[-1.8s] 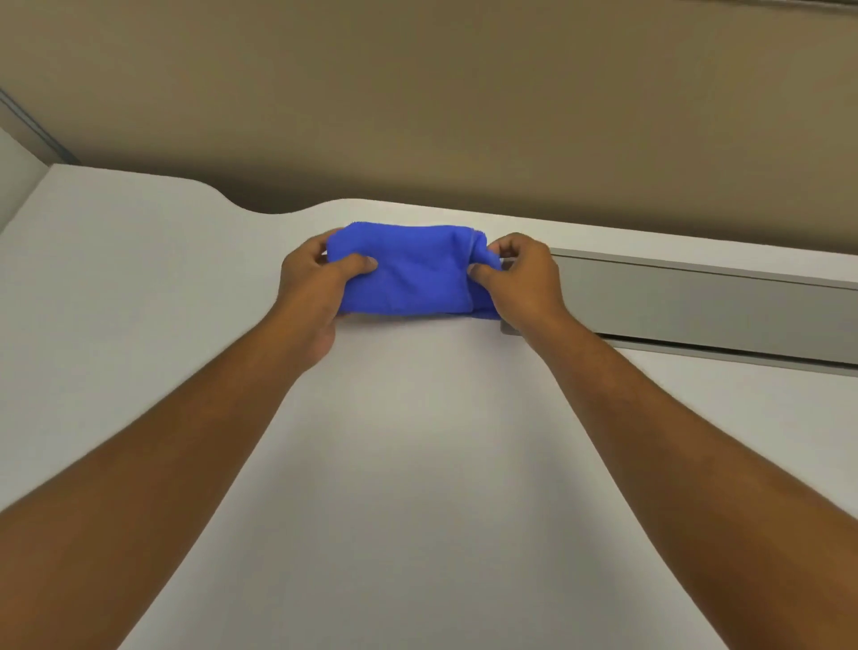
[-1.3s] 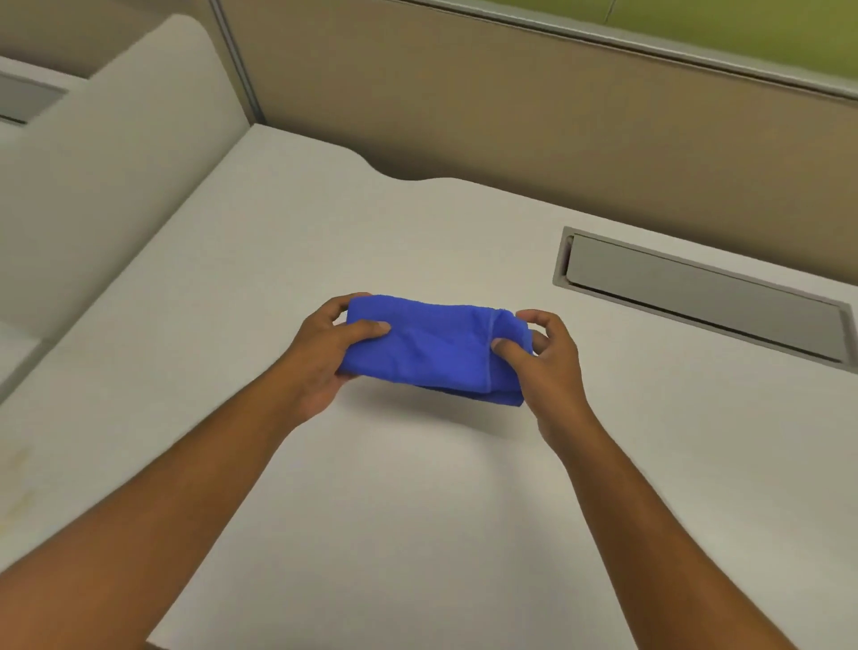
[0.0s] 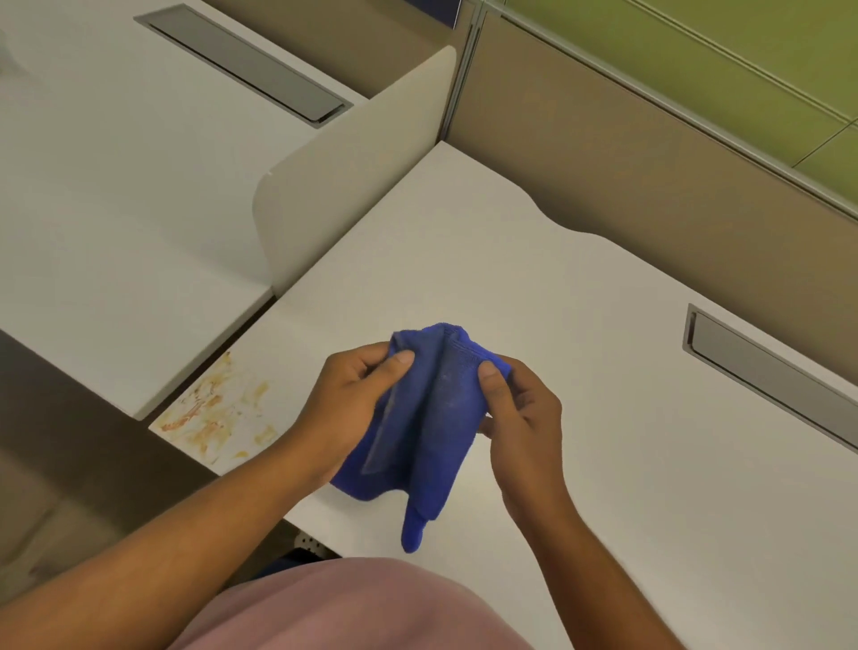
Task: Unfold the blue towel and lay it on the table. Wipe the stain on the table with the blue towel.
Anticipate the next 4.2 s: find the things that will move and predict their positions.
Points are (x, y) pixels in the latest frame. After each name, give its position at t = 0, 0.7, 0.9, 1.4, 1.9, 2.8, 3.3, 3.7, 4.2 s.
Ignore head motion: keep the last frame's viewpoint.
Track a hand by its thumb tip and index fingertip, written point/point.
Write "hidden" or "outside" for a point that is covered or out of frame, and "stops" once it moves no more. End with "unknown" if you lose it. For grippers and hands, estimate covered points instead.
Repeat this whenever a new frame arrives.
blue towel: (424, 418) (384, 319) (372, 259) (323, 371) (337, 427) (304, 384) (258, 412) (283, 398) (267, 409)
left hand: (402, 354)/(422, 363) (339, 268)/(359, 268) (306, 230)/(332, 223) (276, 428)/(293, 417) (302, 522)/(304, 492) (313, 509)/(265, 511) (323, 515)/(266, 509) (368, 517)/(302, 540) (427, 533)/(405, 493)
right hand: (487, 367)/(465, 365) (486, 317)/(474, 307) (466, 286)/(456, 269) (411, 402)/(397, 390) (437, 446)/(416, 442) (285, 406)/(260, 370) (232, 445)/(200, 407) (265, 419)/(227, 394) (257, 435)/(219, 410)

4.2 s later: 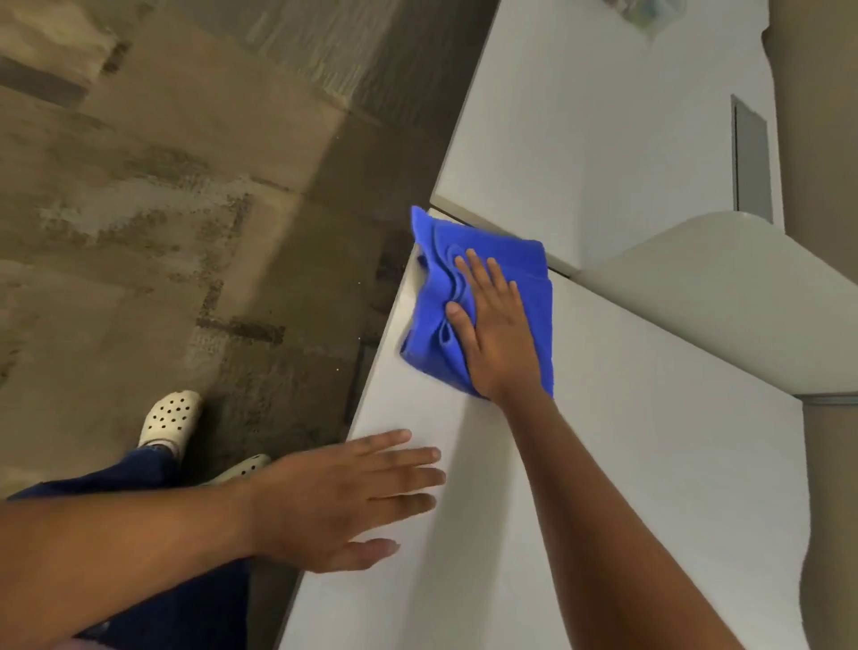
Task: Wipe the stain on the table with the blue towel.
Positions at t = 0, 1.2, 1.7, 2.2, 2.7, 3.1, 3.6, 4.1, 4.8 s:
blue towel: (480, 303) (455, 268) (428, 327) (449, 254) (442, 303) (496, 278) (453, 277) (444, 300) (460, 311)
left hand: (401, 537)/(434, 489) (373, 491)/(434, 450) (389, 561)/(425, 484) (394, 568)/(433, 488) (398, 566)/(434, 489) stops
right hand: (452, 302)/(463, 260) (426, 254)/(442, 215) (384, 319)/(411, 271) (412, 244)/(434, 205) (413, 297)/(433, 253) (472, 263)/(488, 237) (425, 259)/(454, 225) (416, 290)/(437, 249) (431, 301)/(467, 270)

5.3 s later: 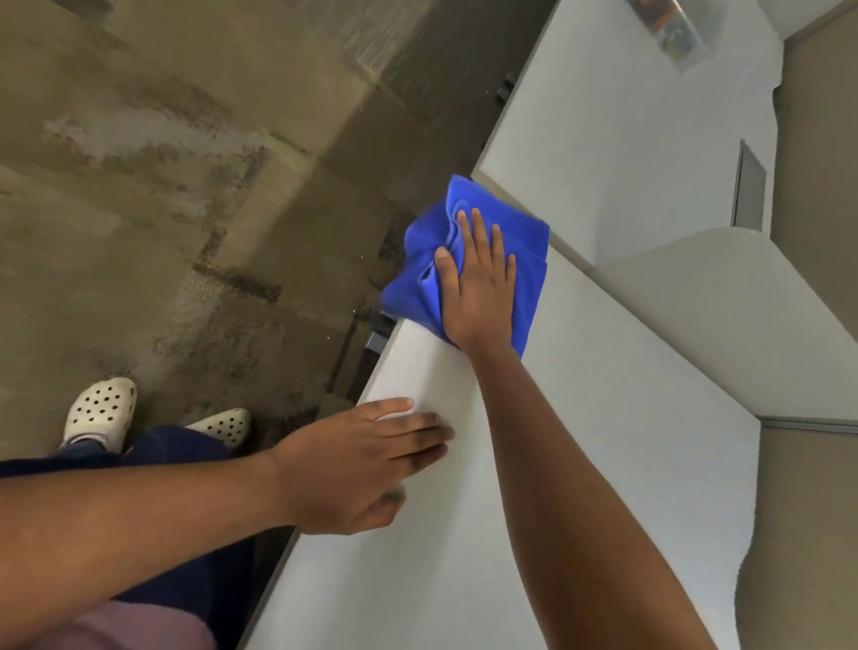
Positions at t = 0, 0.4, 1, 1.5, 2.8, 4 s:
blue towel: (471, 268) (538, 271) (450, 331) (519, 255) (460, 242) (454, 246)
left hand: (409, 488)/(443, 435) (408, 491)/(445, 434) (385, 550)/(417, 499) (414, 388)/(372, 324) (405, 378)/(385, 379) (395, 405)/(360, 451)
right hand: (444, 251)/(469, 216) (518, 249)/(536, 233) (423, 321)/(447, 278) (519, 238)/(516, 239) (427, 238)/(427, 227) (415, 235)/(441, 228)

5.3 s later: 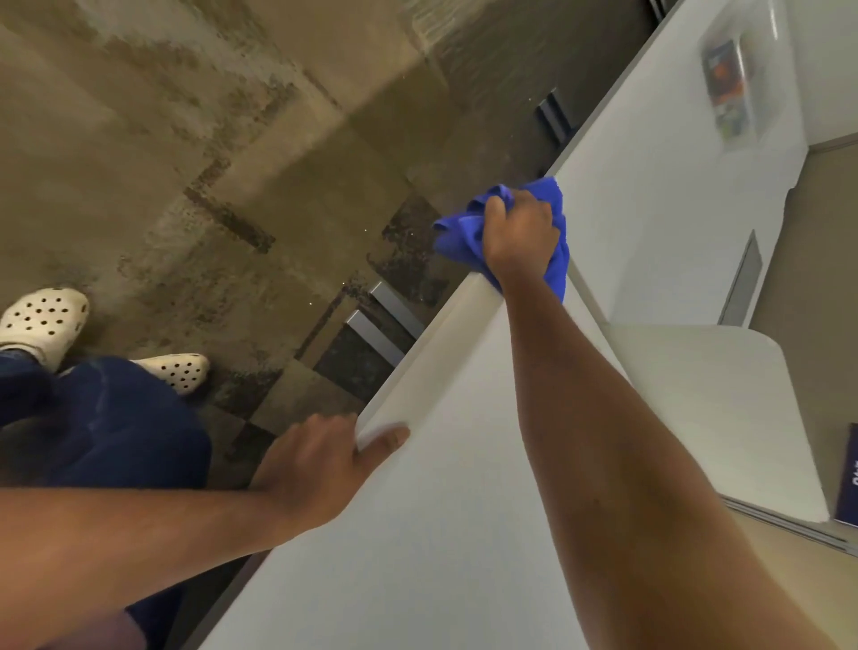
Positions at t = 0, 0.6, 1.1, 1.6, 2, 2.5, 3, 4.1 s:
blue towel: (509, 237) (535, 259) (508, 278) (473, 320) (520, 260) (472, 371) (519, 277) (468, 378)
left hand: (402, 425)/(354, 458) (406, 428)/(358, 457) (408, 432)/(353, 457) (406, 434)/(338, 465) (410, 433)/(339, 462) (332, 579)/(385, 525) (312, 566)/(362, 534) (322, 462)/(337, 464)
right hand: (500, 200)/(493, 217) (540, 219)/(521, 249) (470, 264)/(514, 224) (429, 299)/(465, 258) (500, 235)/(528, 207) (443, 355)/(496, 326) (483, 250)/(526, 221) (418, 345)/(479, 313)

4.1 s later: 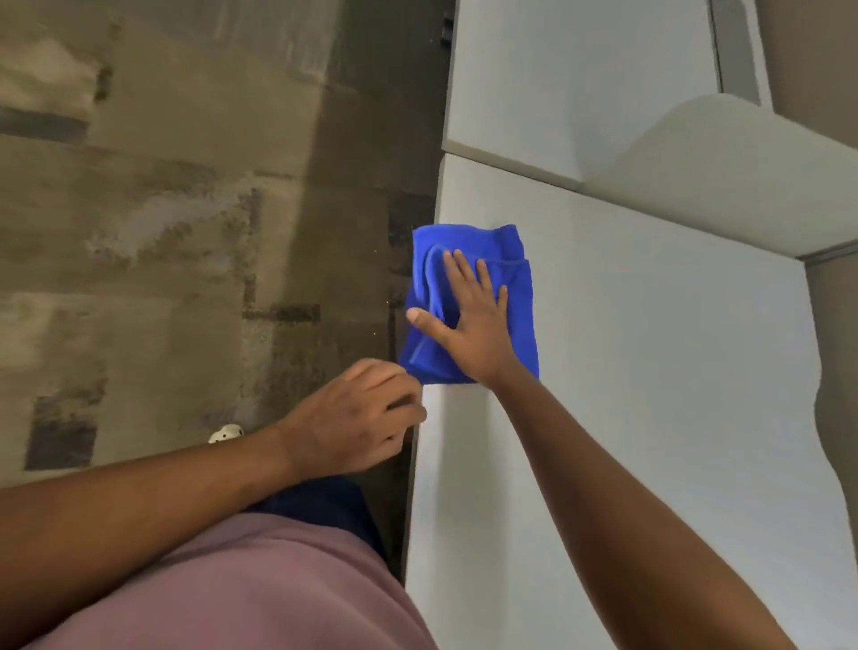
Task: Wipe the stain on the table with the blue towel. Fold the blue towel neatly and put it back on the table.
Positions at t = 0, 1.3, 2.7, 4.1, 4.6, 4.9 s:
blue towel: (471, 304) (486, 302) (674, 240) (533, 282) (513, 292) (525, 277)
left hand: (401, 415)/(412, 412) (494, 325)/(498, 335) (647, 186)/(666, 184) (469, 288)/(460, 292) (414, 284)/(430, 285) (452, 265)/(457, 270)
right hand: (418, 306)/(450, 255) (489, 362)/(492, 361) (709, 311)/(735, 305) (561, 370)/(566, 363) (488, 383)/(502, 368) (524, 369)/(530, 351)

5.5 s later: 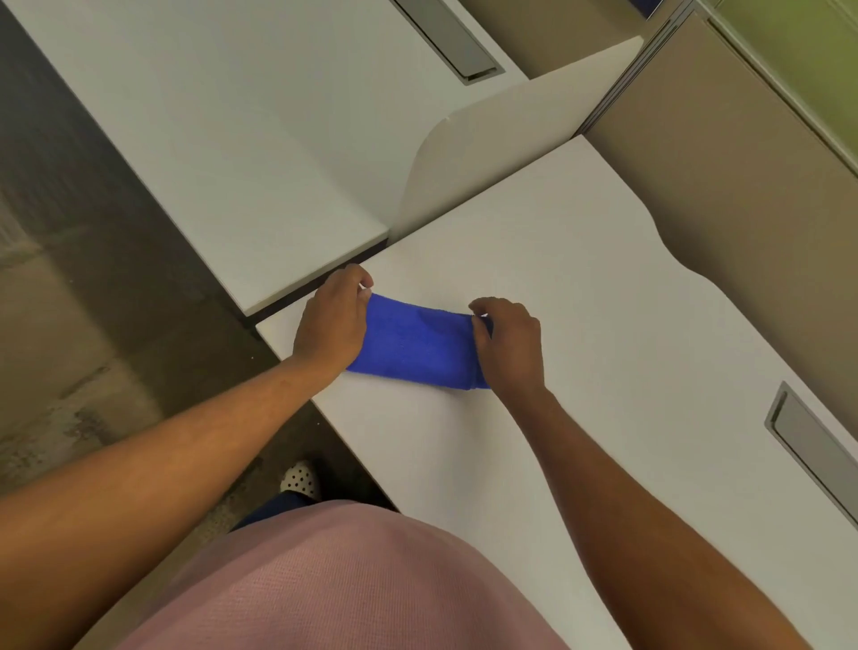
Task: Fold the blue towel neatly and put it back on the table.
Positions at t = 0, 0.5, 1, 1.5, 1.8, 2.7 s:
blue towel: (418, 343) (423, 338) (470, 396) (637, 447) (703, 461) (750, 339)
left hand: (363, 286)/(366, 286) (382, 321)/(341, 294) (449, 348)/(446, 376) (645, 443)/(626, 414) (711, 446)/(701, 424) (732, 307)/(725, 283)
right hand: (486, 318)/(474, 305) (453, 384)/(444, 356) (525, 413)/(519, 389) (671, 533)/(649, 527) (741, 494)/(707, 474) (779, 355)/(805, 369)

